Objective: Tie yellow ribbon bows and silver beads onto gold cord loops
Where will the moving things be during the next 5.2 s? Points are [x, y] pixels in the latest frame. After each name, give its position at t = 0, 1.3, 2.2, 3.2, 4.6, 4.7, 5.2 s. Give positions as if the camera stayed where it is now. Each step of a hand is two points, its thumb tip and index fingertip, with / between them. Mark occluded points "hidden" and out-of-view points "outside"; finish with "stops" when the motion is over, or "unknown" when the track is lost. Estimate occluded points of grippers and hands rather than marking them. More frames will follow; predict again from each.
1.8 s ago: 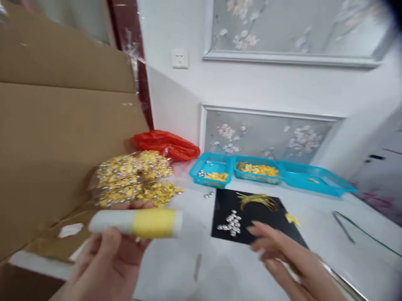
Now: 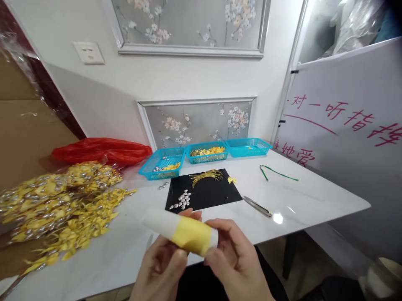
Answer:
white cone spool of yellow thread: [182, 231] [179, 239] [186, 235] [192, 229] [190, 240] [190, 240] [195, 241]
left hand: [187, 241]/[190, 219] [191, 242]/[193, 223] [176, 227]/[192, 216] [185, 224]/[199, 224] [184, 260]/[197, 227] [185, 261]/[198, 226] [189, 255]/[199, 228]
right hand: [205, 247]/[202, 230] [200, 270]/[206, 241] [208, 223]/[186, 272] [209, 233]/[186, 279] [209, 239]/[208, 245] [208, 239]/[204, 247] [211, 235]/[216, 244]

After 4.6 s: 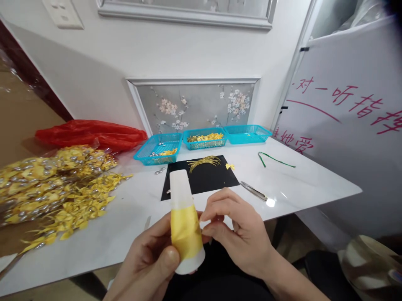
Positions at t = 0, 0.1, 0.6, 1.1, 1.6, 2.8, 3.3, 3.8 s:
white cone spool of yellow thread: [185, 222] [186, 222] [190, 223] [188, 219] [185, 217] [190, 208] [190, 211] [199, 212]
left hand: [177, 243]/[191, 211] [178, 244]/[193, 209] [183, 238]/[194, 212] [182, 231]/[189, 208] [184, 231]/[192, 205] unknown
right hand: [204, 221]/[203, 227] [202, 221]/[198, 229] [206, 218]/[211, 226] [201, 224]/[201, 237] [200, 221]/[200, 228] [187, 217]/[185, 214] [179, 241]/[182, 220] [205, 206]/[200, 218]

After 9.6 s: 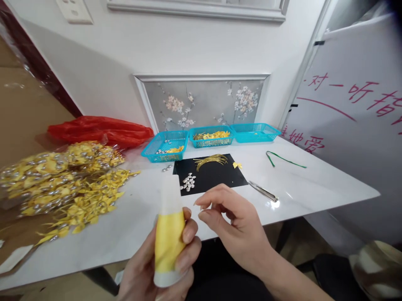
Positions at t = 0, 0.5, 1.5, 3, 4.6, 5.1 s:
white cone spool of yellow thread: [170, 232] [155, 244] [201, 218] [199, 206] [145, 214] [153, 199]
left hand: [169, 221]/[185, 215] [161, 232]/[176, 223] [206, 232]/[194, 213] [190, 256]/[191, 235] [148, 208]/[155, 196] unknown
right hand: [200, 212]/[195, 210] [189, 223]/[182, 219] [208, 193]/[204, 198] [211, 186]/[204, 183] [297, 161]/[302, 167] [383, 141]/[374, 138]

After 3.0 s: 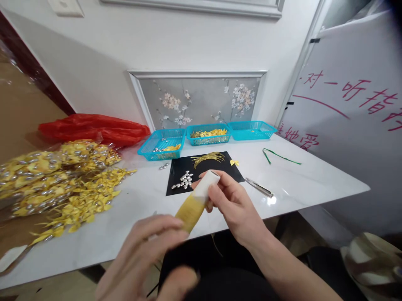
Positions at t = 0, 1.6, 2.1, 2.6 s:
white cone spool of yellow thread: [195, 203] [142, 213] [150, 197] [163, 172]
left hand: [187, 252]/[187, 231] [145, 207]/[152, 194] unknown
right hand: [207, 183]/[201, 181] [292, 159]/[297, 165] [373, 138]/[365, 136] [241, 169]/[226, 146]

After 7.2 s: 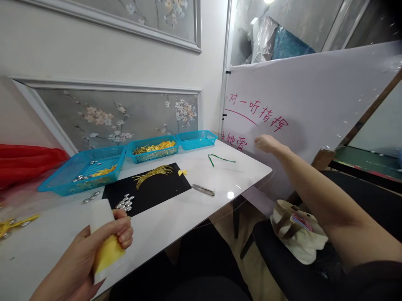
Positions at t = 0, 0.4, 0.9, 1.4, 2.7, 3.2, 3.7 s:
white cone spool of yellow thread: [106, 241] [72, 262] [40, 275] [78, 265] [129, 250] [119, 247] [110, 244]
left hand: [136, 223]/[122, 218] [116, 236]/[98, 232] [83, 253]/[66, 241] [105, 237]/[99, 233] [139, 232]/[141, 228] unknown
right hand: [245, 145]/[245, 141] [137, 294]/[117, 229] [173, 197]/[182, 203] [158, 149]/[166, 160] outside/[252, 7] [267, 69]/[263, 75] [216, 168]/[217, 164]

